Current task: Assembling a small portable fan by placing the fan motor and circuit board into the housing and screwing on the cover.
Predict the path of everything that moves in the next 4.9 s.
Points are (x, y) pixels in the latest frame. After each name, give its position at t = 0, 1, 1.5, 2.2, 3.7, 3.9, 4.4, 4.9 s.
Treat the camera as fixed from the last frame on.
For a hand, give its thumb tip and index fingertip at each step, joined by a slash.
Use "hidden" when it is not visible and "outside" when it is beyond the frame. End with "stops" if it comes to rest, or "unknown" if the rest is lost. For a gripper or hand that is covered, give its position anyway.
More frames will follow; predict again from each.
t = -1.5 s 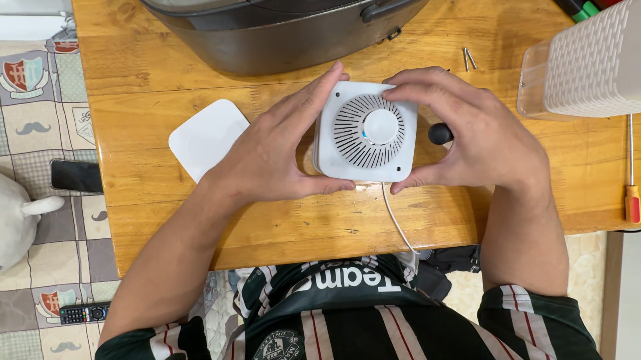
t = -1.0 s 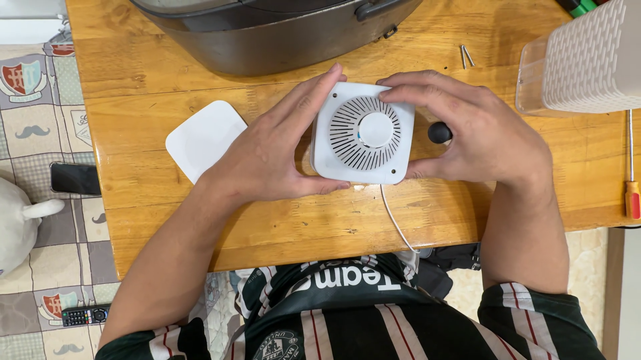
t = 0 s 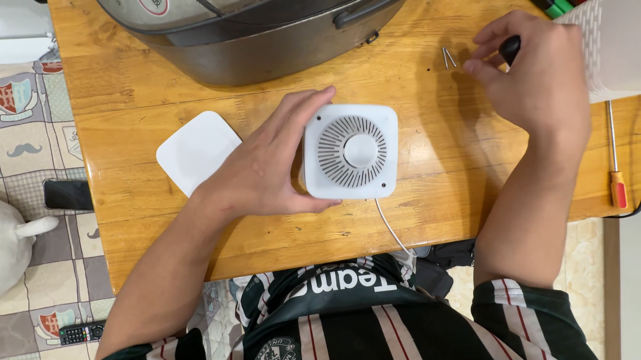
white square portable fan: (351, 151) (346, 177) stops
black-handled screwdriver: (511, 49) (490, 51) (459, 83) (462, 204) (516, 110) (520, 133) (471, 126) (428, 128)
long silver screw: (451, 57) (457, 42) (422, 57) (362, 189) (330, 142) stops
left hand: (336, 209)/(332, 94) (318, 236)/(322, 102) (316, 150)/(308, 111) (367, 202)/(372, 200) (332, 149)/(314, 131) (335, 152)/(320, 135) (335, 151)/(333, 135) (333, 152)/(318, 119)
right hand: (469, 65)/(477, 48) (475, 56)/(471, 32) (441, 58)/(434, 60) (388, 194)/(395, 189) (542, 157)/(532, 140) (502, 149)/(497, 127) (424, 172)/(425, 129) (380, 171)/(394, 117)

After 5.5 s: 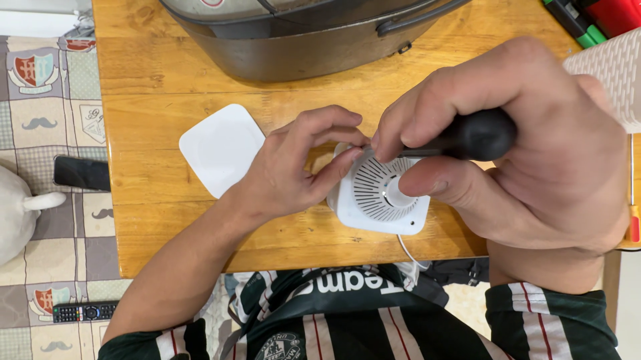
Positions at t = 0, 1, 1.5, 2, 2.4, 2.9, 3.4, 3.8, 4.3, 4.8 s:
black-handled screwdriver: (463, 138) (403, 139) (391, 137) (395, 144) (401, 140) (392, 142) (396, 143) (396, 143) (398, 147) (391, 152)
left hand: (358, 155)/(349, 119) (354, 152)/(354, 117) (357, 154)/(357, 124) (355, 155)/(363, 113) (352, 154)/(363, 121) stops
right hand: (409, 176)/(430, 117) (406, 163)/(405, 121) (427, 170)/(392, 96) (408, 163)/(399, 123) (364, 152)/(386, 115) (377, 167)/(387, 123) (383, 168)/(393, 112) (398, 159)/(403, 101) (389, 162)/(407, 105) (353, 156)/(364, 127)

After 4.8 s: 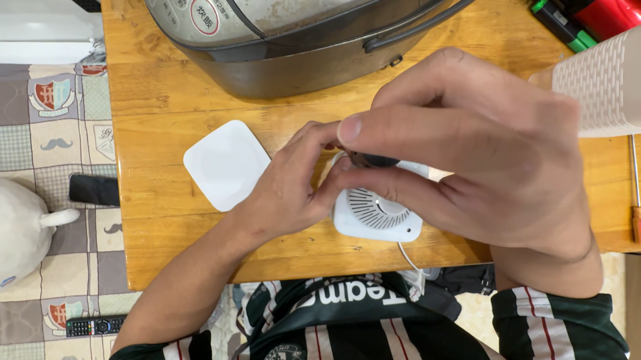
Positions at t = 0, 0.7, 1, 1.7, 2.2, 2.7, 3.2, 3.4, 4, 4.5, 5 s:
black-handled screwdriver: (374, 160) (360, 157) (361, 159) (368, 154) (372, 151) (380, 144) (376, 150) (372, 152) (367, 154) (366, 161) (369, 164)
right hand: (338, 165)/(346, 138) (340, 165)/(339, 128) (352, 163)/(339, 134) (336, 167)/(350, 153) (351, 166)/(375, 119) (354, 158)/(383, 113) (371, 166)/(359, 131) (368, 165)/(373, 120) (350, 163)/(370, 131) (348, 174)/(366, 134) (359, 165)/(374, 143)

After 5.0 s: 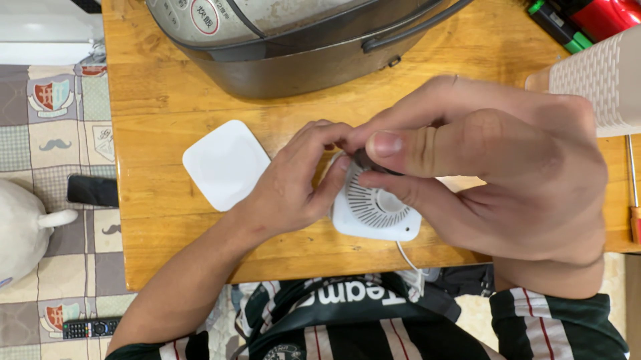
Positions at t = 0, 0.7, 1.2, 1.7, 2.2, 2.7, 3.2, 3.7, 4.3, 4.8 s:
black-handled screwdriver: (369, 162) (370, 152) (365, 147) (363, 148) (366, 147) (353, 158) (370, 134) (375, 131) (355, 143) (347, 136)
left hand: (345, 159)/(354, 135) (346, 159)/(357, 127) (346, 160)/(355, 133) (344, 163)/(354, 138) (346, 160)/(355, 137) (341, 172)/(368, 140) (346, 168)/(368, 143) (345, 167)/(366, 150) (346, 166)/(364, 155) (348, 166)/(374, 152)
right hand: (358, 163)/(374, 141) (352, 164)/(381, 130) (343, 157)/(368, 121) (339, 157)/(368, 121) (348, 162)/(365, 127) (329, 166)/(358, 146) (342, 152)/(389, 120) (344, 151)/(389, 116) (346, 161)/(366, 130) (323, 160)/(358, 128)

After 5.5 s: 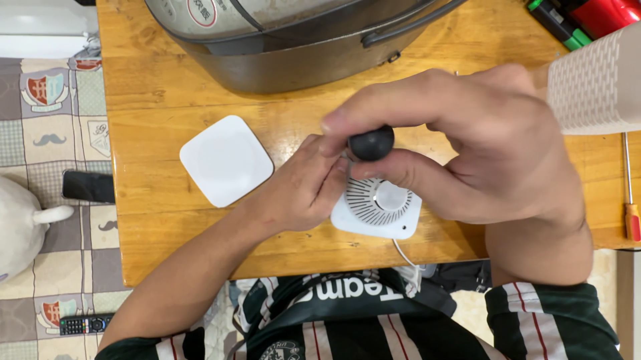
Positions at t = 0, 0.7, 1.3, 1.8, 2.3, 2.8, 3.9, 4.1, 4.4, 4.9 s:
white square portable fan: (376, 195) (376, 195) (379, 194) (378, 181) (348, 137) (345, 137) (349, 136) (347, 129) stops
black-handled screwdriver: (368, 144) (374, 130) (377, 122) (527, 71) (467, 41) (449, 62) (415, 143) (414, 141) (415, 139) (486, 131)
long silver screw: (457, 73) (457, 73) (457, 73) (457, 73) (460, 87) (447, 84) hidden hidden (394, 148) (396, 140)
left hand: (343, 166)/(349, 166) (347, 164)/(364, 148) (349, 164)/(364, 150) (342, 153)/(360, 133) (302, 122)/(316, 98) (307, 127)/(317, 109) (360, 166)/(339, 122) (374, 193)/(368, 177) (388, 183)/(389, 179) (388, 179)/(381, 180)
right hand: (352, 159)/(346, 117) (349, 145)/(367, 95) (337, 147)/(379, 95) (481, 43)/(482, 37) (459, 81)/(476, 69) (457, 95)/(458, 98) (420, 143)/(424, 154) (418, 139)/(420, 151) (410, 138)/(417, 148) (435, 161)/(420, 122)

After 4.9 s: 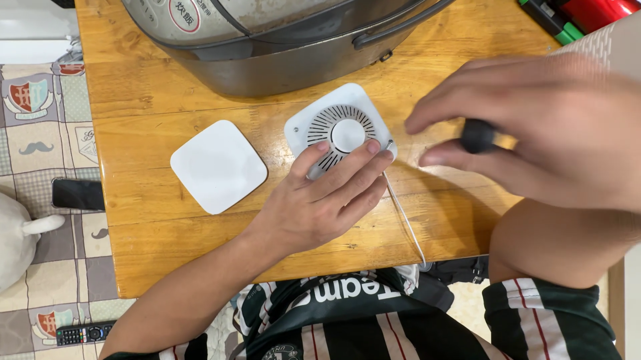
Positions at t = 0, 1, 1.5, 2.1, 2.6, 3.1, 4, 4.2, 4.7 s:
black-handled screwdriver: (479, 136) (501, 72) (499, 71) (500, 70) (494, 68) (473, 99) (459, 96) (445, 106) (419, 109)
right hand: (428, 167)/(412, 127) (469, 98)/(457, 80) (470, 97)/(458, 79) (472, 96)/(460, 79) (459, 101)/(450, 56) (462, 107)/(461, 24) (452, 107)/(453, 22) (447, 103)/(446, 19) (438, 103)/(438, 17)

